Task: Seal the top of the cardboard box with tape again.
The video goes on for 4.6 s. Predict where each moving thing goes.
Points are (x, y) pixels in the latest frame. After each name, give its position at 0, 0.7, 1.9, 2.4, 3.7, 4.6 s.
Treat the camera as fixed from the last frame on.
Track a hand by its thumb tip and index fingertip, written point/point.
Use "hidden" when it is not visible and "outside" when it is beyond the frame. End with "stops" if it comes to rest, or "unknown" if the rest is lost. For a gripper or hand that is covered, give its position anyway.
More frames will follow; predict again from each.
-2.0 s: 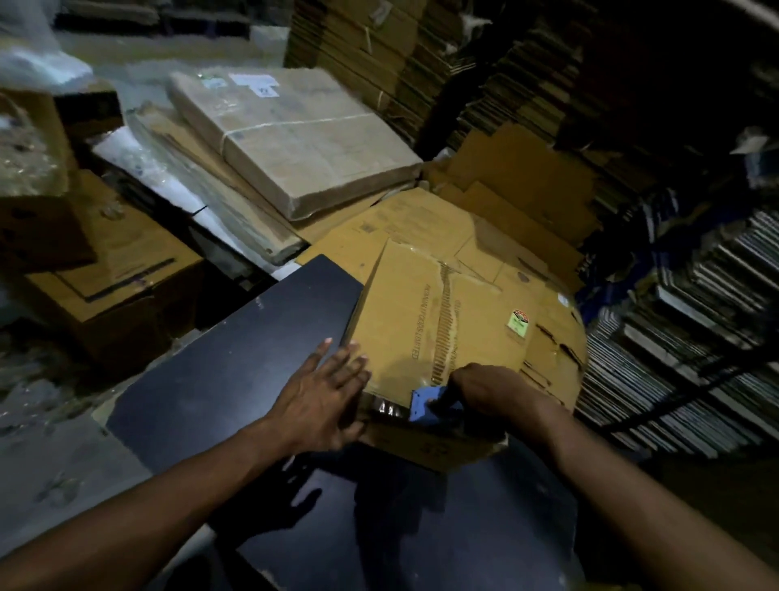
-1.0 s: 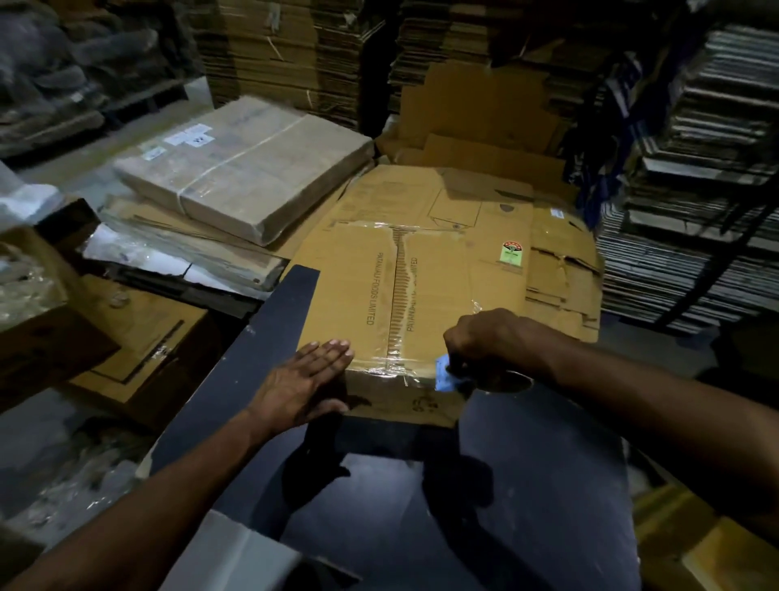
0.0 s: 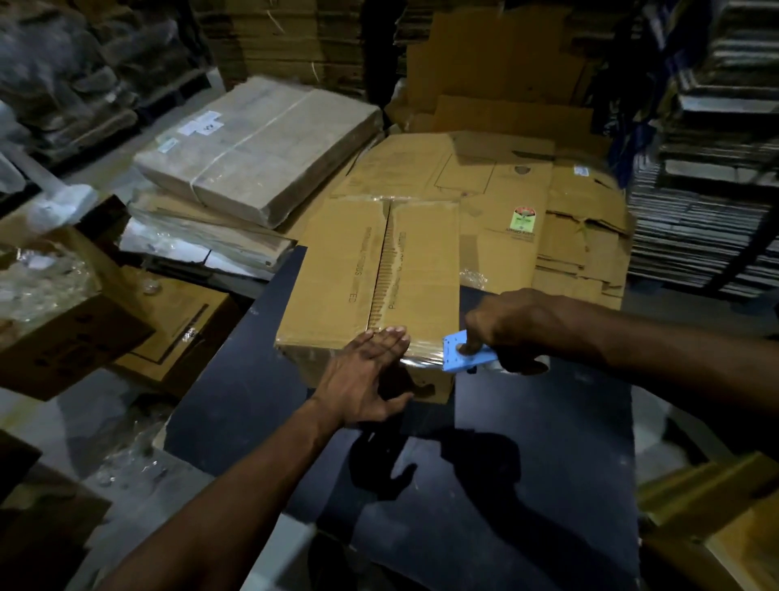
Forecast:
brown cardboard box: (375, 290) (386, 291) (406, 300) (415, 308) (409, 302) (403, 309)
blue tape dispenser: (487, 353) (500, 356) (481, 384) (537, 436) (551, 427) (551, 427)
left hand: (409, 388)/(403, 330) (444, 408)/(441, 328) (451, 407)/(452, 332) (460, 385)/(466, 329) (446, 337)/(455, 335) (503, 300)/(506, 290)
right hand: (483, 348)/(470, 334) (542, 356)/(503, 343) (502, 381)/(497, 373) (561, 436)/(527, 416) (420, 397)/(477, 355) (489, 335)/(537, 301)

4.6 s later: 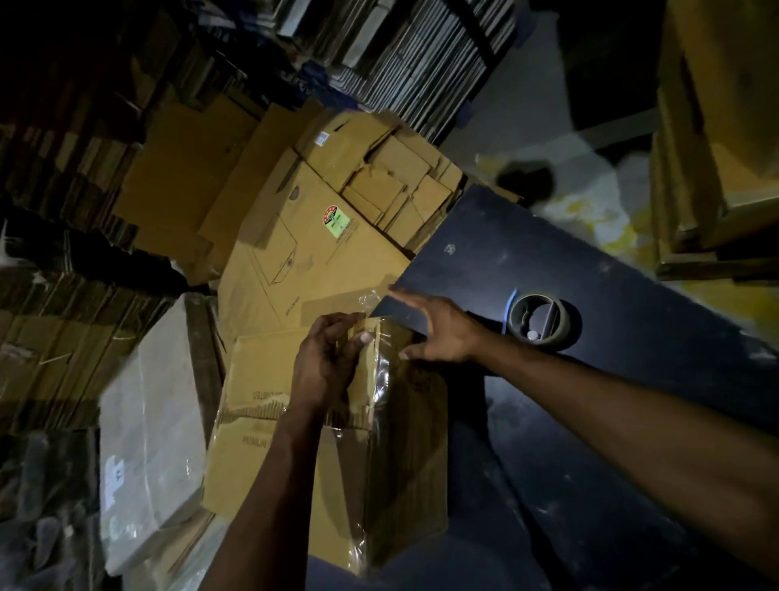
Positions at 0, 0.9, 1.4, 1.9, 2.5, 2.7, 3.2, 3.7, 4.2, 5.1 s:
brown cardboard box: (331, 439) (339, 447) (330, 447) (335, 441) (343, 442) (343, 439) (325, 443) (314, 465) (323, 472) (325, 491)
left hand: (366, 327)/(362, 311) (366, 337)/(359, 318) (366, 339)/(360, 319) (369, 340)/(363, 323) (369, 342)/(358, 322) (352, 336)/(333, 322) (346, 509)/(340, 473) outside/(347, 481) (369, 569)/(353, 480) (394, 572)/(353, 478)
right hand: (402, 353)/(389, 282) (420, 375)/(411, 312) (364, 325)/(373, 304) (411, 339)/(396, 320) (399, 377)/(377, 305) (378, 380)/(357, 320) (372, 404)/(348, 341) (372, 467)/(336, 400) (370, 492)/(341, 430) (391, 516)/(353, 430)

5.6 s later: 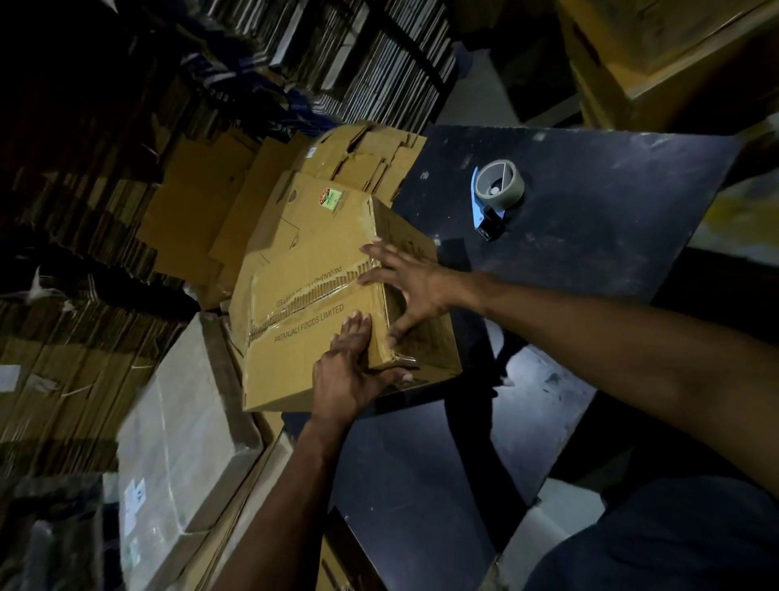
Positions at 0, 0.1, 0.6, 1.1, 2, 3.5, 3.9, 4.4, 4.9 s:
brown cardboard box: (344, 307) (345, 306) (349, 303) (347, 303) (337, 310) (230, 223) outside outside outside
left hand: (412, 363)/(364, 308) (412, 362)/(362, 308) (412, 339)/(364, 304) (400, 326)/(363, 310) (385, 357)/(370, 335) (191, 278)/(199, 291) outside outside outside
right hand: (388, 337)/(358, 273) (403, 344)/(360, 271) (429, 332)/(365, 272) (410, 354)/(365, 274) (390, 331)/(372, 309) (242, 175)/(236, 143) outside outside outside

